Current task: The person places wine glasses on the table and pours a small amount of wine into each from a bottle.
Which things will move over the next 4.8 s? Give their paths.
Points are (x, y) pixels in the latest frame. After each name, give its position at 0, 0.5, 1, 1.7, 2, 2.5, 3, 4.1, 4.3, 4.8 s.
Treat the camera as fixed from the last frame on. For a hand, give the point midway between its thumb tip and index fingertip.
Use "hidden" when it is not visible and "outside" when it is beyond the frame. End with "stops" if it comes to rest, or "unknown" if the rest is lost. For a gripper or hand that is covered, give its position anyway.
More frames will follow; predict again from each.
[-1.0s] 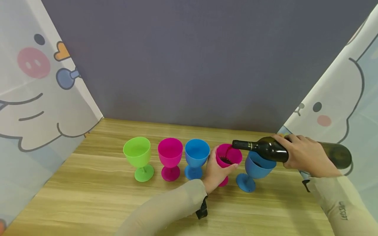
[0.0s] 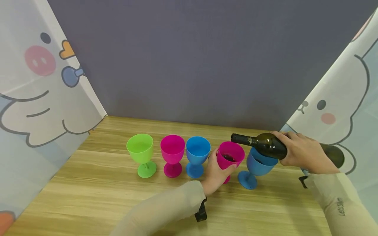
dark green wine bottle: (290, 148) (286, 147) (280, 144) (270, 139) (262, 137) (258, 137) (257, 135) (258, 136) (259, 136) (262, 137)
left hand: (228, 158) (223, 170) (214, 176) (187, 172) (189, 168) (195, 158) (194, 147) (199, 149) stops
right hand: (281, 148) (278, 147) (272, 143) (262, 138) (256, 137) (252, 135) (250, 134) (252, 135) stops

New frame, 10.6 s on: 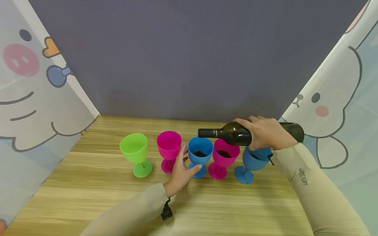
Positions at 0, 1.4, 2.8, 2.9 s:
dark green wine bottle: hidden (235, 128) (227, 127) (227, 127)

